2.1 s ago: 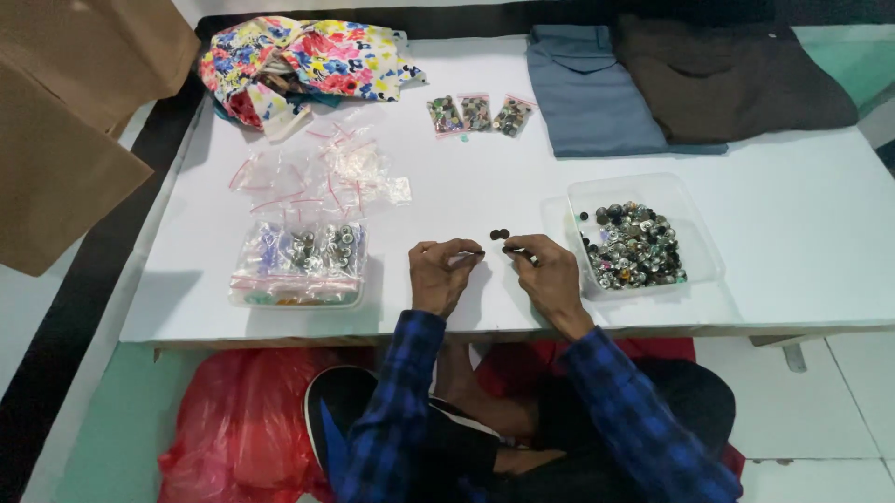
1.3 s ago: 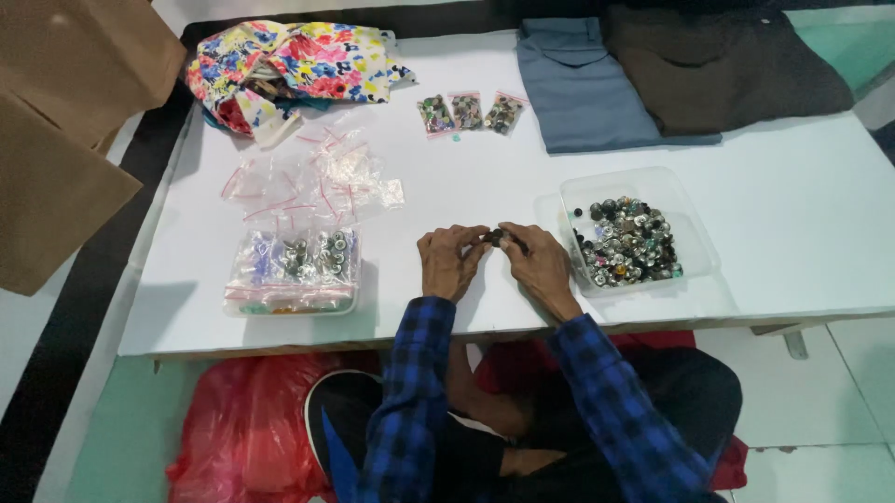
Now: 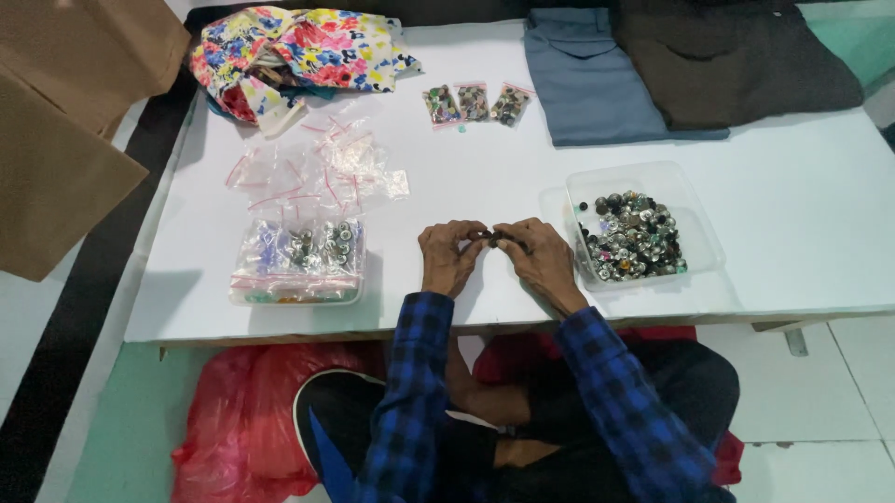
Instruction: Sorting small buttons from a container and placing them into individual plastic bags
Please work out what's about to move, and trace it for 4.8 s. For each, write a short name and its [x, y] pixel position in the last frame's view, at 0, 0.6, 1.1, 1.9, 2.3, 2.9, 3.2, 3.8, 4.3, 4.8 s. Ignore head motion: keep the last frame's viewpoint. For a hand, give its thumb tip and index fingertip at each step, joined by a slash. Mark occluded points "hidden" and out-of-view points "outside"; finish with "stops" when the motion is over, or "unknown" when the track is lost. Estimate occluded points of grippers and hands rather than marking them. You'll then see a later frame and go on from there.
left hand: [488, 241]/[486, 228] [487, 241]/[485, 227] [482, 241]/[489, 225] [484, 238]/[482, 229] [485, 234]/[480, 225] [589, 230]/[594, 220] [582, 214]/[595, 206] [621, 194]/[612, 188] [600, 195]/[606, 190] [607, 186]/[617, 180]
right hand: [501, 241]/[495, 227] [505, 237]/[501, 228] [500, 239]/[497, 230] [496, 243]/[496, 227] [497, 244]/[499, 221] [634, 224]/[629, 215] [627, 209]/[608, 205] [628, 199]/[625, 191] [620, 214]/[615, 209] [633, 192]/[622, 183]

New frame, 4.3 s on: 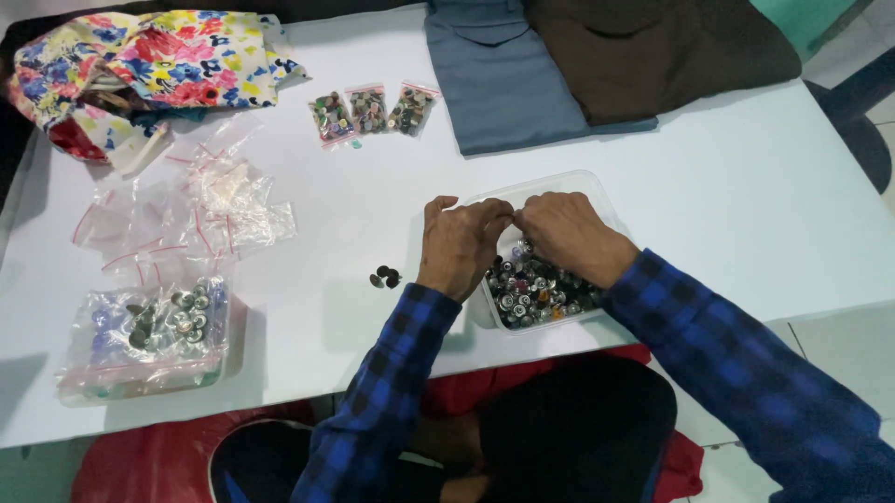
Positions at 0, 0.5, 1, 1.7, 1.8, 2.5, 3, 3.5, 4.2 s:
left hand: [508, 221]/[515, 214] [509, 215]/[518, 209] [456, 241]/[451, 237] [376, 310]/[378, 306] [377, 309]/[376, 303] [378, 306]/[370, 302] [379, 307]/[363, 294] [378, 304]/[367, 287] [380, 304]/[368, 287]
right hand: [539, 235]/[534, 229] [537, 222]/[525, 211] [475, 242]/[465, 221] [395, 303]/[387, 298] [395, 302]/[389, 292] [396, 301]/[402, 275] [398, 300]/[403, 273] [393, 301]/[397, 273] [391, 300]/[398, 272]

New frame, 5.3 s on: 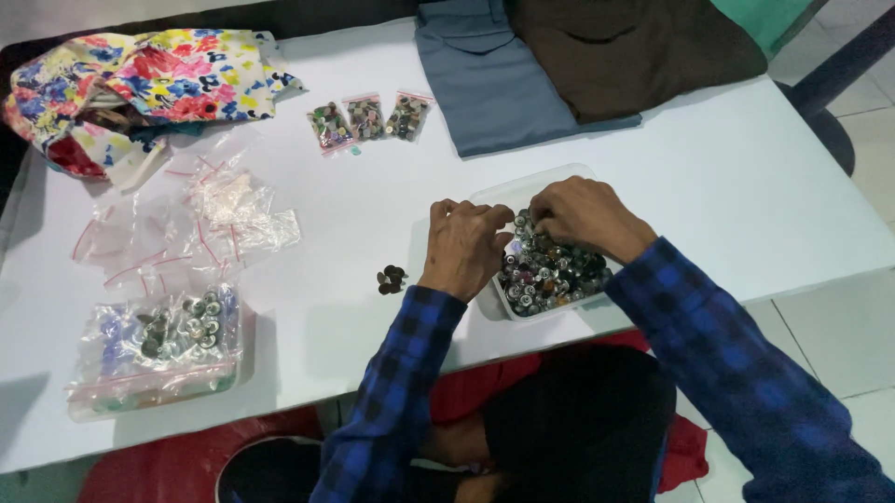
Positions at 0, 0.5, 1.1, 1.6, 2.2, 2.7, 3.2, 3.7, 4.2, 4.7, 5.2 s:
left hand: [504, 240]/[509, 225] [513, 230]/[514, 221] [501, 223]/[505, 223] [504, 221]/[505, 220] [505, 223]/[505, 221] [512, 233]/[514, 224] [514, 231]/[521, 222] [431, 298]/[425, 280] [366, 318]/[361, 315] [370, 310]/[362, 303] [299, 309]/[291, 296]
right hand: [540, 228]/[538, 221] [528, 210]/[520, 218] [534, 218]/[523, 219] [547, 220]/[538, 221] [554, 229]/[551, 229] [525, 223]/[521, 233] [527, 220]/[512, 220] [447, 296]/[427, 275] [395, 305]/[389, 297] [388, 303]/[386, 287] [313, 280]/[314, 275]

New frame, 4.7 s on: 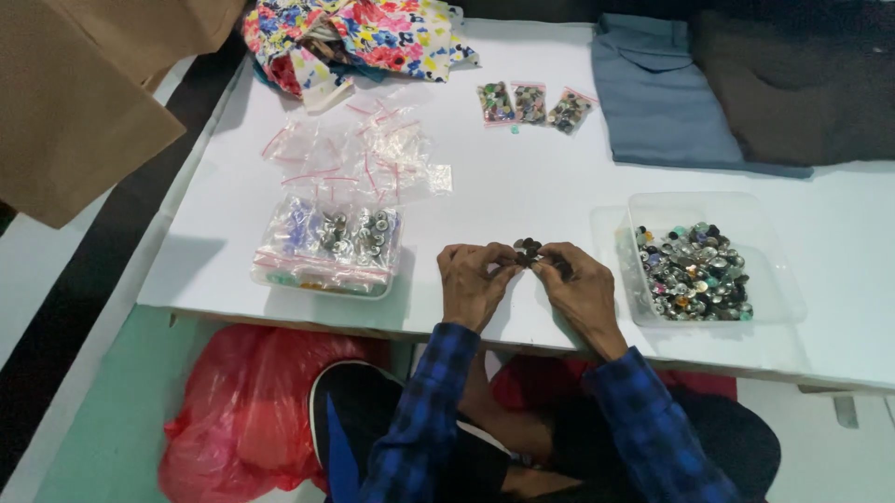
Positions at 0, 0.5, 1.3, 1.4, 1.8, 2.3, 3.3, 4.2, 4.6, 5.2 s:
small clear zip bag: [439, 179] [439, 179] [412, 179] [413, 181] [424, 188] [446, 210] [461, 233] [495, 228] [488, 232] [503, 242]
bunch of dark buttons: [527, 251] hidden hidden hidden hidden [501, 267] stops
left hand: [518, 268]/[514, 259] [455, 248]/[452, 234] [445, 261]/[442, 240] [443, 262]/[441, 240] [458, 280]/[445, 240] [425, 231]/[426, 211] [482, 236]/[469, 237] [478, 237]/[487, 236] [473, 232]/[482, 228] [485, 239]/[490, 238]
right hand: [538, 266]/[540, 251] [495, 221]/[494, 218] [406, 199]/[408, 180] [407, 195]/[409, 182] [420, 186]/[418, 184] [460, 192]/[447, 192] [486, 257]/[467, 209] [498, 239]/[498, 190] [495, 244]/[501, 195] [516, 249]/[512, 198]

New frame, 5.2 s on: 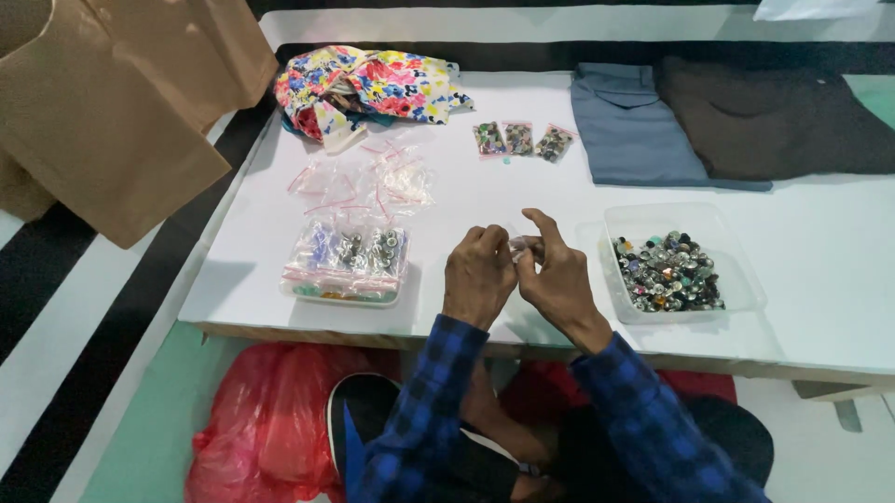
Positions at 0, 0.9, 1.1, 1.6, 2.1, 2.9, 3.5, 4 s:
small clear zip bag: [516, 250] [509, 248] [514, 254] [513, 258] [492, 263] [473, 267] stops
left hand: [501, 248]/[505, 246] [494, 243]/[503, 238] [504, 245]/[510, 230] [506, 275]/[500, 273] [483, 280]/[482, 267] [465, 269]/[464, 263] [465, 265]/[463, 259] [470, 260]/[469, 254]
right hand: [528, 252]/[523, 209] [518, 260]/[505, 255] [527, 265]/[519, 267] [528, 269]/[514, 256] [510, 265]/[497, 259] [537, 263]/[512, 258] [532, 247]/[527, 243] [488, 242]/[476, 232]

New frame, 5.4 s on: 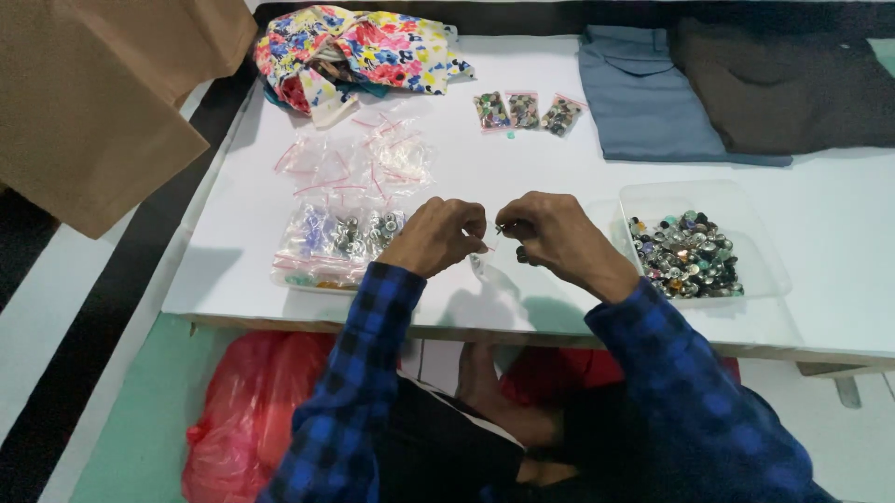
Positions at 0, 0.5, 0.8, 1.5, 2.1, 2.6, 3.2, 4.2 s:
bunch of dark buttons: [524, 256] [524, 256] [524, 256] [524, 256] [524, 256] [538, 246] [486, 266] [502, 254]
left hand: [478, 247]/[478, 240] [465, 242]/[464, 238] [473, 245]/[474, 241] [482, 249]/[483, 243] [472, 248]/[471, 242] [473, 249]/[475, 245] [481, 245]/[481, 240] [496, 225]/[483, 221]
right hand: [508, 235]/[497, 225] [537, 260]/[531, 241] [541, 260]/[536, 247] [506, 235]/[500, 222] [530, 247]/[526, 228] [534, 256]/[528, 246] [503, 227]/[492, 204] [518, 255]/[514, 222]

